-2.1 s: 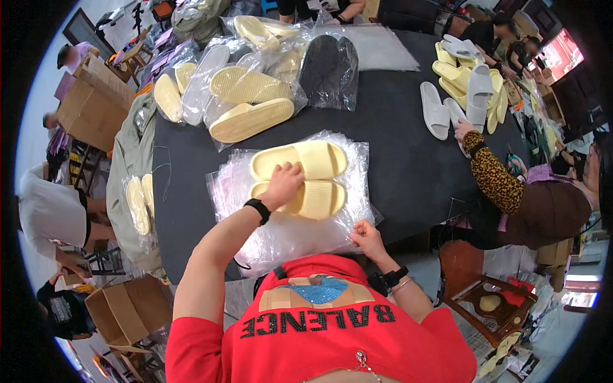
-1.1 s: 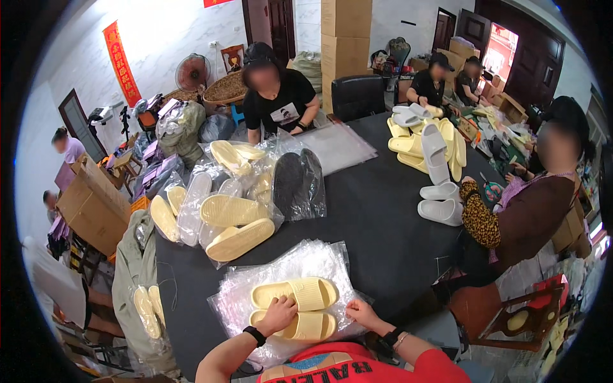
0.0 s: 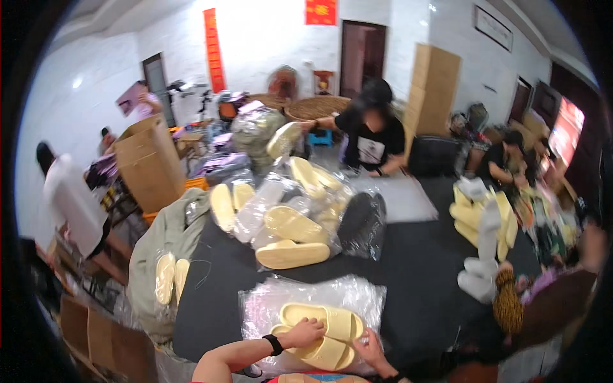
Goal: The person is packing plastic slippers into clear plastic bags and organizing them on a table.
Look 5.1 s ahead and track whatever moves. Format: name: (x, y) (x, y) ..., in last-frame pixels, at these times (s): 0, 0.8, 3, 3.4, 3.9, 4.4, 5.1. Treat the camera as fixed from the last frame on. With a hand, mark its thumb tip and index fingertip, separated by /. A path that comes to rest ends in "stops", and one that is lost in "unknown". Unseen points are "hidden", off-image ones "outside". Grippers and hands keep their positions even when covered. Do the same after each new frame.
pair of yellow slippers: (319, 335) (411, 263) (434, 243) stops
pair of yellow slippers: (292, 239) (292, 239) (296, 257) (297, 261) (324, 314) (327, 320) (334, 319)
clear plastic bag: (293, 240) (293, 240) (301, 259) (301, 264) (321, 314) (326, 320) (334, 321)
left hand: (318, 339)/(319, 333) (295, 342)/(298, 329) (272, 259)/(275, 260) (275, 270)/(277, 264) (309, 341)/(315, 333) (295, 288)/(287, 278) (292, 328)/(297, 324)
right hand: (352, 343)/(365, 326) (434, 289)/(451, 275) (325, 361)/(324, 341) (325, 357)/(325, 338) (369, 312)/(351, 314) (358, 340)/(362, 328) (376, 313)/(377, 307)

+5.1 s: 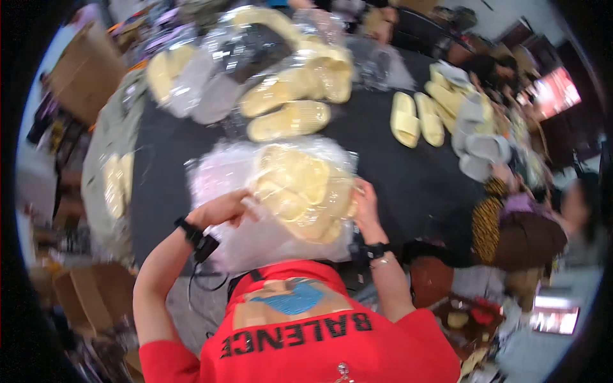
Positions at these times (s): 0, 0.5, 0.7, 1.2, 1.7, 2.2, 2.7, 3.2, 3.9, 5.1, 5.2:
pair of yellow slippers: (305, 193) (308, 199) (308, 205) (297, 210) (302, 211) (257, 198) (192, 137) (278, 202) (255, 176) (424, 139) (424, 139)
clear plastic bag: (305, 195) (306, 198) (305, 205) (298, 212) (308, 214) (288, 206) (265, 206) (261, 205) (258, 201) (251, 203) (244, 206)
left hand: (255, 207)/(260, 200) (270, 179)/(273, 171) (263, 198)/(267, 189) (257, 224)/(258, 208) (295, 231)/(311, 201) (249, 206)/(249, 202) (179, 155)/(180, 139) (277, 210)/(278, 202) (254, 184)/(254, 178) (198, 171)/(196, 160) (171, 183)/(168, 174)
right hand: (351, 188)/(353, 180) (354, 199)/(357, 189) (356, 193)/(359, 184) (363, 197)/(367, 190) (367, 210)/(367, 204) (365, 205)/(364, 205) (349, 193)/(344, 188) (349, 173)/(347, 174) (312, 250)/(324, 219) (412, 176)/(429, 170) (386, 188)/(396, 178)

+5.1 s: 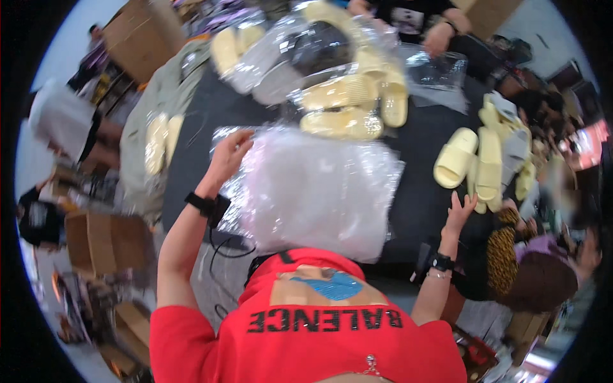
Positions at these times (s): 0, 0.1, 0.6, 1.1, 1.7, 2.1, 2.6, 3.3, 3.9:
pair of yellow slippers: (340, 107) (340, 107) (340, 107) (340, 107) (340, 107) (340, 107) (340, 107) (356, 117) (342, 212)
clear plastic bag: (297, 187) (289, 189) (296, 185) (330, 197) (319, 195) (320, 190) (320, 190) (320, 190) hidden
clear plastic bag: (338, 108) (338, 108) (338, 108) (338, 108) (338, 108) (338, 108) (338, 108) (371, 114) (350, 212)
left hand: (251, 146)/(251, 135) (220, 152)/(219, 143) (219, 184)/(213, 181) (252, 187)/(254, 176) (259, 181)/(252, 166) (290, 216)/(297, 190) (296, 181)/(299, 172) (371, 57)/(385, 64) (306, 231)/(323, 211)
right hand: (452, 193)/(469, 191) (426, 200)/(437, 193) (403, 203)/(404, 199) (420, 194)/(417, 191) (377, 195)/(396, 187) (335, 233)/(342, 200) (323, 242)/(326, 210) (327, 226)/(331, 206) (399, 205)/(383, 196)

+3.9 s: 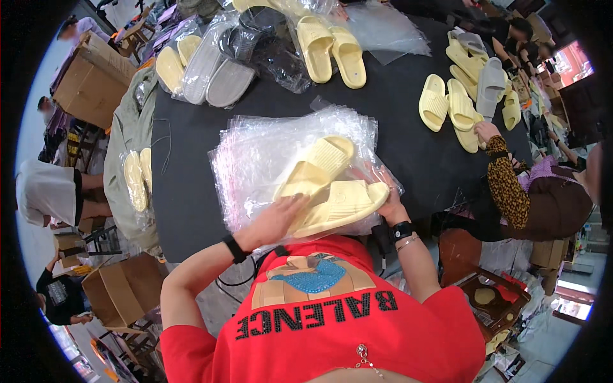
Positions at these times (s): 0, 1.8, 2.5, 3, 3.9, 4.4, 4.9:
pair of yellow slippers: (329, 189) (220, 194) (312, 156) (292, 155) (262, 157) (412, 96) (436, 76)
clear plastic bag: (333, 189) (299, 179) stops
left hand: (295, 220)/(305, 195) (214, 201)/(214, 191) (309, 159)/(313, 150) (291, 163)/(294, 154) (249, 172)/(257, 162) (311, 167)/(318, 149) (260, 193)/(248, 170)
right hand: (382, 167)/(364, 162) (373, 189)/(370, 188) (310, 221)/(304, 193) (330, 205)/(324, 182) (324, 191)/(330, 148) (443, 121)/(456, 112) (351, 169)/(363, 145)

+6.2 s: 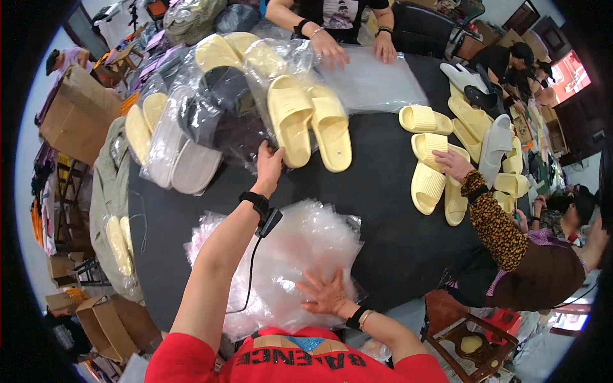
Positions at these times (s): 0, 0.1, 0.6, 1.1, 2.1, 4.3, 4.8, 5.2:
pair of yellow slippers: (308, 124) (309, 125) (314, 125) (290, 147) (259, 242) (187, 252) (120, 204) (157, 211)
clear plastic bag: (305, 113) (305, 114) (310, 111) (292, 114) (273, 226) (273, 247) (270, 256) (270, 276)
left hand: (285, 150)/(270, 142) (291, 147)/(274, 140) (295, 140)/(282, 125) (242, 179)/(246, 149) (227, 298)/(228, 286) (195, 260)/(192, 246) (113, 228)/(117, 209) (141, 225)/(149, 212)
right hand: (304, 307)/(300, 286) (304, 307)/(300, 286) (303, 305)/(299, 285) (306, 293)/(305, 271) (313, 269)/(312, 261) (387, 258)/(387, 247) (366, 273)/(367, 261) (351, 264)/(370, 236)

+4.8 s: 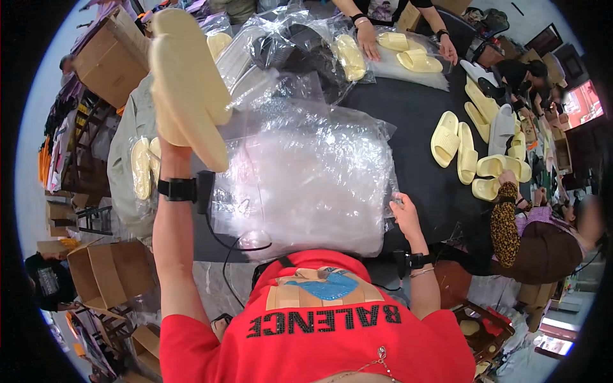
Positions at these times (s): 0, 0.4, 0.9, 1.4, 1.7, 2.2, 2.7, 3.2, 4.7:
pair of yellow slippers: (190, 88) (221, 105) (166, 120) (314, 164) (308, 199) (307, 199) (309, 193) (435, 108) (445, 145)
clear plastic bag: (305, 182) (309, 188) (307, 196) (337, 197) (363, 203) (380, 205) (385, 207) (366, 201) (302, 186)
clear plastic bag: (311, 120) (311, 120) (288, 177) (289, 178) (289, 178) (289, 178) (289, 178) (289, 178) hidden
left hand: (173, 107)/(184, 92) (200, 115)/(212, 105) (147, 131)/(157, 119) (285, 174)/(297, 158) (299, 206)/(317, 202) (298, 207)/(316, 202) (304, 202)/(316, 193) (450, 97)/(469, 83) (316, 135)/(317, 118)
right hand: (392, 204)/(393, 196) (386, 180)/(403, 156) (352, 137)/(353, 132) (393, 150)/(404, 133) (417, 180)/(423, 175) (437, 162)/(435, 162) (431, 195)/(434, 185) (410, 191)/(409, 182) (365, 187)/(367, 185)

